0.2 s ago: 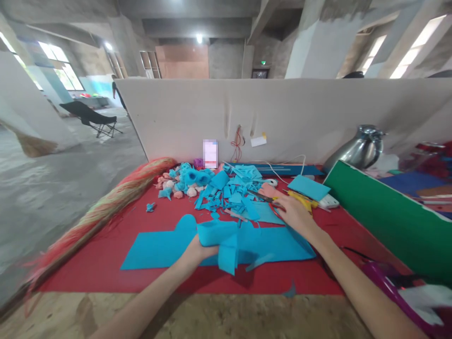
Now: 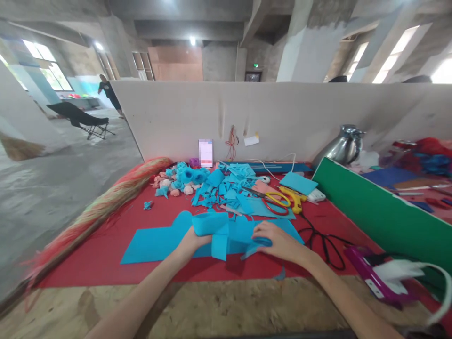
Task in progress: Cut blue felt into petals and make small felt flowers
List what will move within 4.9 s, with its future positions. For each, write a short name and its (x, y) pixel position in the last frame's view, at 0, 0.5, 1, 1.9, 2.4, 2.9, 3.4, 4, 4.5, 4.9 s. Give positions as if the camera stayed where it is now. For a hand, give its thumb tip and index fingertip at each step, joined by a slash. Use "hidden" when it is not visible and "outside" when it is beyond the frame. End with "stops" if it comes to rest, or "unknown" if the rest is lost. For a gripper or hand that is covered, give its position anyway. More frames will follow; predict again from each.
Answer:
folded blue felt square: (210, 224) (214, 237) (227, 240) (216, 230) (215, 225) (212, 221) (218, 212) (214, 194) stops
small rectangular blue felt offcut: (220, 246) (221, 243) (222, 245) (223, 251) (226, 246) (251, 187) hidden hidden hidden hidden
thin blue felt strip: (253, 250) (270, 266) (282, 284) hidden hidden hidden hidden hidden hidden hidden
blue felt piece for a petal: hidden hidden hidden hidden hidden hidden (213, 178) (213, 178) (215, 173) (228, 178)
left hand: (217, 233)/(218, 220) (218, 236)/(219, 220) (221, 234)/(219, 220) (220, 241)/(222, 228) (224, 237)/(223, 224) (211, 220)/(209, 220) (220, 229)/(225, 239) (227, 237)/(230, 255) (231, 241)/(233, 259) (212, 194)/(215, 190)
right hand: (255, 244)/(253, 239) (277, 259)/(275, 263) (286, 275)/(282, 275) (258, 200)/(259, 196) (228, 242)/(228, 234) (249, 179)/(249, 179) (221, 209)/(220, 213) (213, 182)/(214, 177) (215, 175)/(216, 173) (235, 177)/(238, 185)

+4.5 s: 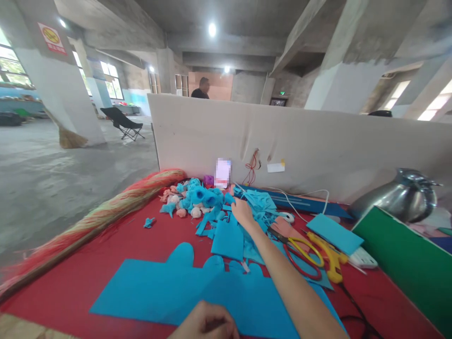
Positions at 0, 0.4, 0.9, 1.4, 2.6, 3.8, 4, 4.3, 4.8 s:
blue felt piece for a petal: (230, 201) (252, 227) (276, 250) (273, 237) (278, 250) (277, 238) (282, 237) (277, 251) (271, 238)
left hand: (242, 323)/outside (227, 243)/(230, 232) (268, 236)/(253, 245) (259, 220)/(253, 229) (257, 228)/(264, 230) (247, 237)/(259, 262) (245, 238)/(250, 266) (264, 245)/(275, 254) (263, 247)/(267, 244)
right hand: (229, 201)/(231, 199) (260, 221)/(260, 231) (280, 230)/(288, 245) (278, 231)/(266, 231) (287, 239)/(278, 237) (285, 235)/(284, 233) (289, 232)/(284, 229) (283, 245)/(272, 239) (276, 235)/(264, 213)

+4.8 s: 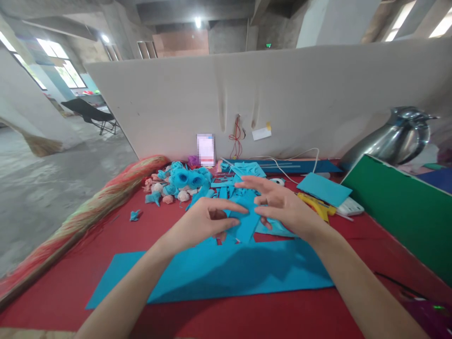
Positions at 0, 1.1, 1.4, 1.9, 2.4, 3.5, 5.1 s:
red and yellow scissors: (291, 222) (291, 222) (288, 212) (298, 208) (260, 236) (260, 236) (255, 239)
blue felt piece for a petal: (244, 213) (229, 185) (237, 193) (228, 186) (217, 180) (226, 195) (232, 201)
left hand: (242, 222)/(248, 217) (223, 189)/(224, 205) (231, 195)/(228, 210) (224, 188)/(230, 200) (216, 181)/(222, 192) (231, 191)/(229, 210) (236, 199)/(231, 215)
right hand: (255, 207)/(241, 186) (265, 202)/(261, 200) (284, 212)/(283, 203) (283, 203)/(276, 204) (253, 245)/(244, 237) (248, 236)/(249, 239) (241, 236)/(242, 238)

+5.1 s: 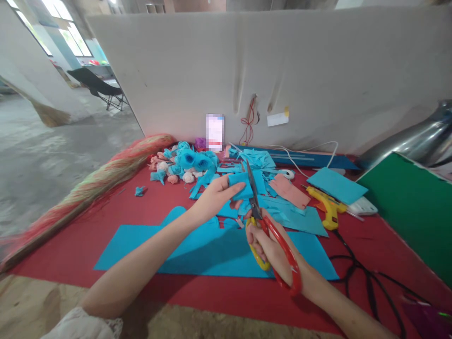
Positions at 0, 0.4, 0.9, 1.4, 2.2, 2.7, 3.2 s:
red and yellow scissors: (263, 226) (263, 223) (279, 205) (292, 202) (308, 198) (283, 212) (261, 230)
blue felt piece for a petal: (242, 186) (242, 188) (245, 193) (256, 199) (266, 199) (244, 181) (231, 171)
left hand: (247, 183)/(240, 199) (251, 187)/(240, 203) (251, 187)/(245, 193) (263, 198)/(251, 203) (270, 212)/(259, 194) (249, 187)/(250, 179) (236, 176)/(235, 164)
right hand: (247, 221)/(248, 224) (247, 215)/(256, 228) (257, 201)/(263, 196) (265, 203)/(275, 193) (278, 200)/(287, 200) (269, 224)/(265, 201) (251, 240)/(245, 231)

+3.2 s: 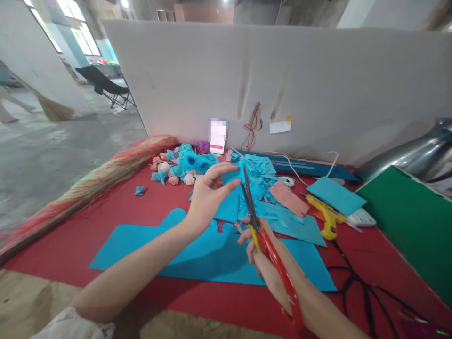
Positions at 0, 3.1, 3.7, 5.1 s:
red and yellow scissors: (261, 236) hidden (260, 233) (273, 232)
blue felt piece for a petal: (234, 176) (242, 185) stops
left hand: (239, 181)/(238, 169) (248, 188)/(241, 206) (251, 194)/(241, 209) (250, 193)/(242, 209)

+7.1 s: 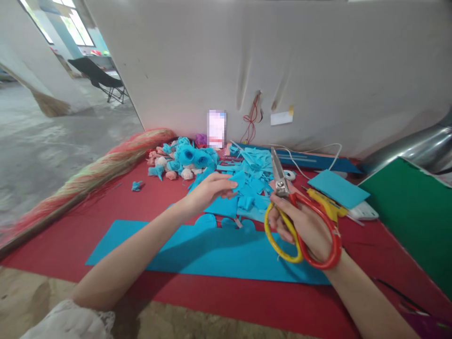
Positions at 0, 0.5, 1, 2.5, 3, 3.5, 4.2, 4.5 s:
red and yellow scissors: (290, 209) (279, 211) (294, 211) (283, 218) (276, 223) (270, 229) stops
blue felt piece for a petal: (237, 182) (255, 213) (262, 229) (239, 182) (239, 185) (238, 186) (240, 181) (239, 178)
left hand: (238, 185)/(222, 194) (249, 224)/(241, 225) (264, 219)/(251, 260) (249, 188)/(249, 208) (250, 192)/(242, 212) (248, 192)/(240, 210) (248, 186)/(244, 207) (245, 182)/(237, 202)
right hand: (269, 195)/(273, 218) (256, 211)/(257, 204) (267, 227)/(270, 208) (267, 238)/(255, 216) unknown

